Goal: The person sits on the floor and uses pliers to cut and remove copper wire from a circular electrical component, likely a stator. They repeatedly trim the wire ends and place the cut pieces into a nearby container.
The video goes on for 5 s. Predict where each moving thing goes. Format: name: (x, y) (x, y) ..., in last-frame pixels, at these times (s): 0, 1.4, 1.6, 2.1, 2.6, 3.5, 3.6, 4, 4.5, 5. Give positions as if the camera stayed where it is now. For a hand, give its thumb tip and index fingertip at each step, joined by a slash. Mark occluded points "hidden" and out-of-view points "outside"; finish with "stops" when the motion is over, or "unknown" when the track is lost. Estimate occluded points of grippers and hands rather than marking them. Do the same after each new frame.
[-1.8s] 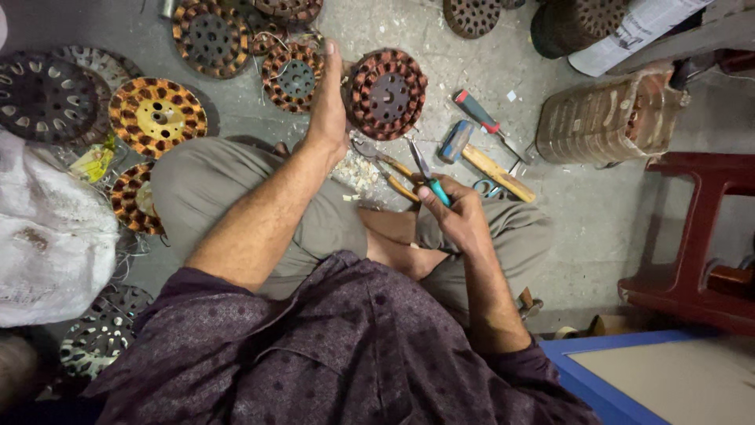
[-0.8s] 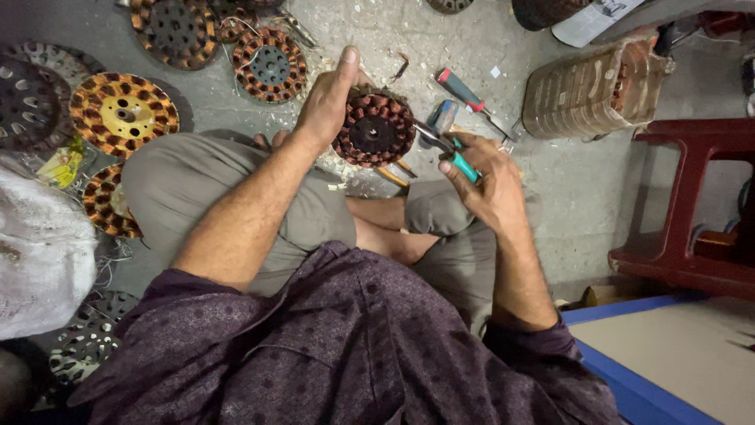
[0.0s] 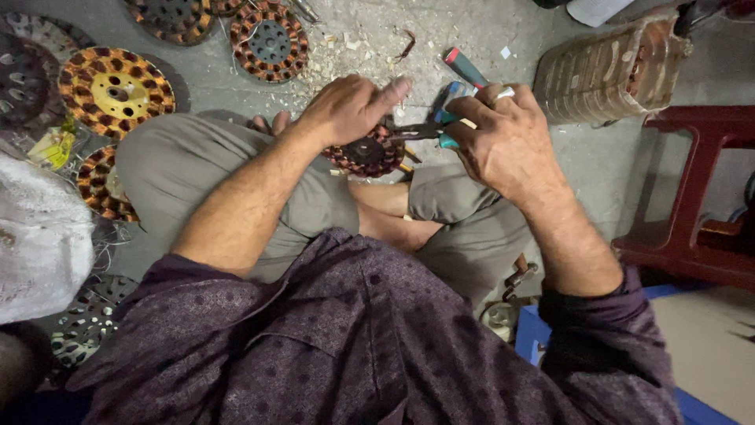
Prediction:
copper-wound stator with dark grey core: (366, 146) (368, 46) (360, 50) (387, 60) (407, 76) (378, 64) (372, 67) (382, 58) (375, 66) (370, 57)
teal-handled needle-nose pliers: (434, 131) (408, 132) (405, 134) (409, 148) (411, 186) (402, 143) (399, 140) (406, 149) (399, 141) (395, 136)
left hand: (404, 88)/(357, 122) (363, 47)/(349, 31) (367, 61)/(343, 34) (387, 79)/(374, 32) (391, 98)/(407, 54) (382, 73)/(355, 42) (378, 73)/(358, 48) (383, 70)/(375, 36) (377, 74)/(350, 48) (377, 58)/(352, 26)
right hand: (449, 140)/(449, 132) (398, 136)/(400, 161) (397, 141)/(399, 157) (405, 153)/(402, 178) (437, 179)/(423, 223) (396, 155)/(409, 161) (392, 152)/(406, 152) (422, 155)/(400, 170) (392, 150)/(391, 167) (386, 148)/(402, 158)

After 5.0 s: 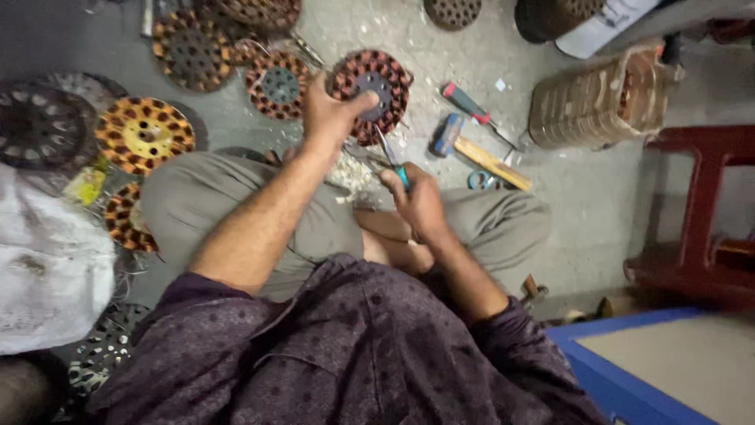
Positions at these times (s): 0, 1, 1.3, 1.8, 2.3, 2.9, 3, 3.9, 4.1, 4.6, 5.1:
copper-wound stator with dark grey core: (369, 96) (372, 96) (365, 96) (368, 99) (374, 105) (386, 105) (404, 112) (370, 90) (374, 92) (369, 88) (378, 89)
teal-handled needle-nose pliers: (395, 165) (411, 188) (422, 157) (414, 165) (411, 167) (418, 178) (425, 204) (648, 138) (568, 147) (414, 167) (411, 173)
small clump of copper wire: hidden hidden hidden hidden hidden hidden (404, 178) (638, 103) hidden hidden hidden
left hand: (375, 96)/(352, 69) (373, 99)/(363, 81) (367, 96)/(354, 83) (372, 100)/(352, 89) (377, 108)/(357, 95) (391, 117)/(372, 90) (403, 124)/(382, 102) (359, 98)/(354, 80) (373, 101)/(369, 78) (371, 101)/(359, 83) (377, 106)/(367, 76)
right hand: (387, 177)/(403, 186) (416, 198)/(394, 201) (416, 177)/(425, 160) (405, 179)/(408, 186) (405, 180)/(418, 168) (427, 177)/(427, 202) (440, 212)/(426, 225) (641, 158)/(650, 156) (551, 156)/(552, 164) (410, 181)/(412, 188) (413, 176)/(406, 193)

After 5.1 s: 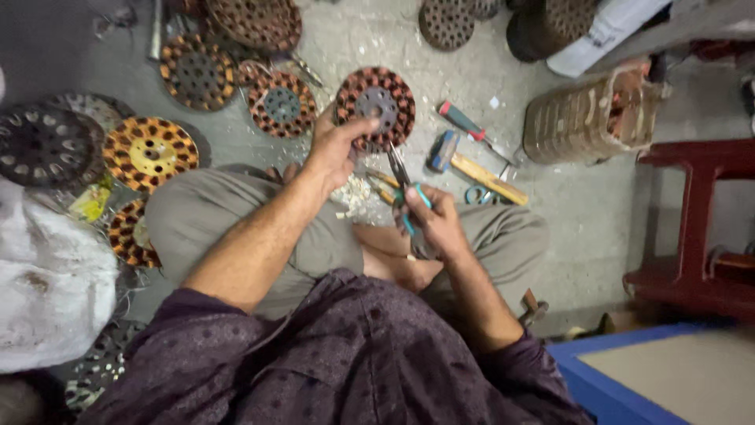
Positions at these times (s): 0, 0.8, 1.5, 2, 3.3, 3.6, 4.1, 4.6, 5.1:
copper-wound stator with dark grey core: (375, 109) (362, 104) (372, 105) (410, 143) (368, 112) (368, 114) (369, 121) (366, 121) (388, 131)
teal-handled needle-nose pliers: (407, 189) (427, 162) (417, 167) (427, 215) (431, 163) (423, 169) (416, 169) (414, 174) (425, 195)
left hand: (373, 125)/(365, 96) (364, 113)/(362, 104) (380, 124)/(359, 100) (400, 162)/(396, 134) (376, 121)/(358, 97) (375, 123)/(360, 102) (374, 126)/(369, 109) (374, 128)/(352, 112) (390, 148)/(378, 111)
right hand: (409, 192)/(402, 208) (420, 181)/(434, 166) (403, 173)/(425, 163) (447, 213)/(417, 206) (444, 182)/(443, 162) (429, 187)/(435, 173) (418, 188)/(428, 172) (420, 187)/(429, 158) (426, 203)/(412, 210)

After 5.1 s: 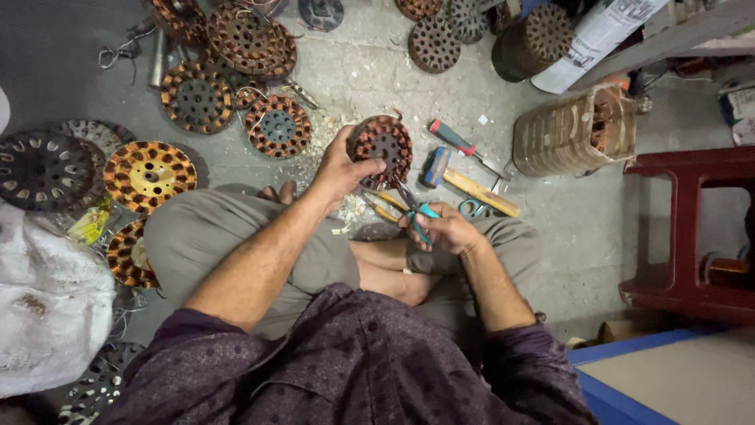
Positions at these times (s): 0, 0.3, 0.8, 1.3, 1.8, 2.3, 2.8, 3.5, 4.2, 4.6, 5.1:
copper-wound stator with dark grey core: (380, 151) (387, 157) (358, 140) (360, 131) (357, 128) (354, 129) (356, 129) (352, 127) (365, 131) (379, 144) (348, 131)
teal-handled needle-nose pliers: (416, 211) (409, 220) (556, 181) (566, 180) (419, 175) (417, 175) (402, 191) (406, 178) (407, 187) (448, 197) (621, 165)
small clump of copper wire: hidden hidden hidden hidden hidden hidden hidden hidden (388, 160) (430, 173) (611, 142)
left hand: (382, 167)/(370, 132) (384, 175)/(381, 134) (362, 146)/(350, 119) (363, 133)/(358, 112) (361, 135)/(349, 116) (359, 135)/(352, 121) (359, 137)/(350, 118) (357, 133)/(345, 117) (374, 151)/(360, 124) (374, 160)/(369, 131) (356, 135)/(345, 116)
right hand: (418, 219)/(405, 226) (421, 229)/(402, 241) (543, 185)/(552, 189) (557, 193)/(563, 192) (434, 192)/(434, 174) (430, 193)/(429, 175) (395, 205)/(408, 203) (405, 198)/(413, 178) (399, 196)/(404, 208) (454, 207)/(445, 219) (621, 182)/(626, 173)

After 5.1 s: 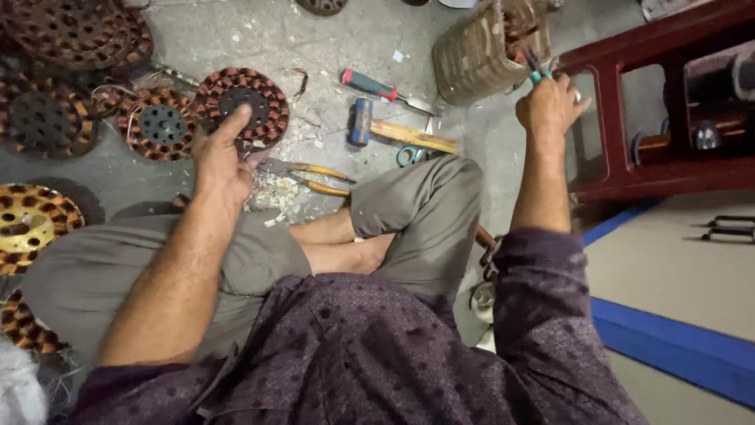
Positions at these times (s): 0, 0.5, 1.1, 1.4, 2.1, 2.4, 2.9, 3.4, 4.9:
copper-wound stator with dark grey core: (241, 109) (242, 108) (250, 104) (243, 102) (291, 120) (276, 114) (239, 106) (244, 103) (298, 116)
teal-handled needle-nose pliers: (537, 71) (325, 144) (321, 160) (314, 147) (349, 172) (370, 168) (538, 67) (335, 138) (343, 178)
small clump of copper wire: hidden hidden hidden hidden (317, 145) (344, 142) (523, 41) hidden hidden
left hand: (250, 111)/(232, 92) (253, 112)/(239, 102) (262, 110)/(242, 91) (257, 111)/(235, 94) (299, 129)/(273, 99) (284, 122)/(247, 93) (257, 117)/(234, 93) (258, 110)/(240, 99) (299, 134)/(277, 99)
right hand: (540, 89)/(543, 78) (343, 160)/(340, 144) (315, 175)/(329, 175) (316, 169)/(323, 147) (360, 166)/(363, 187) (380, 179)/(374, 190) (541, 87)/(545, 81) (357, 155)/(347, 135) (360, 169)/(362, 190)

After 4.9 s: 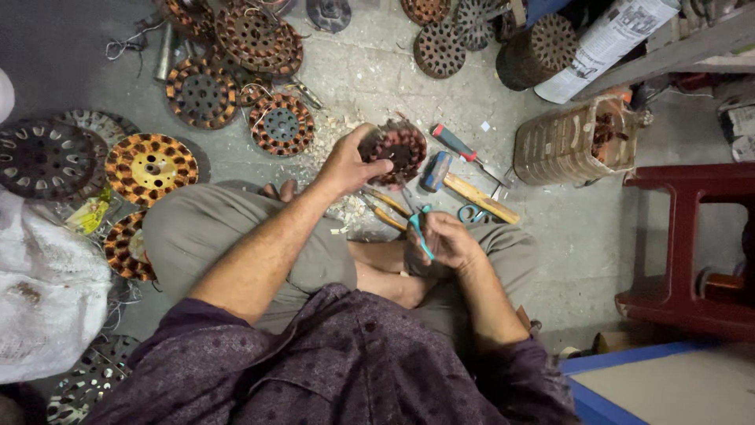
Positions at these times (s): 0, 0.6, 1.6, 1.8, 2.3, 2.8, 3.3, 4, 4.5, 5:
copper-wound stator with dark grey core: (393, 152) (359, 135) (352, 132) (353, 132) (352, 127) (376, 139) (389, 153) (353, 134) (353, 129) (355, 128)
teal-handled needle-nose pliers: (415, 216) (629, 177) (408, 179) (406, 181) (401, 175) (417, 195) (431, 223) (620, 179) (417, 175) (407, 175)
small clump of copper wire: hidden hidden hidden hidden hidden (392, 165) (410, 202) (610, 148) hidden hidden
left hand: (388, 167)/(380, 133) (364, 145)/(356, 127) (361, 138)/(351, 125) (363, 141)/(353, 125) (364, 135)/(356, 116) (382, 154)/(370, 127) (386, 167)/(375, 133) (362, 142)/(342, 112) (364, 136)/(350, 115) (363, 134)/(350, 117)
right hand: (434, 213)/(429, 232) (632, 193)/(641, 187) (419, 198)/(418, 179) (409, 199)/(416, 187) (401, 193)/(410, 176) (418, 200)/(416, 217) (445, 229)/(437, 243) (619, 198)/(625, 194) (424, 193)/(427, 177) (420, 196)/(421, 178)

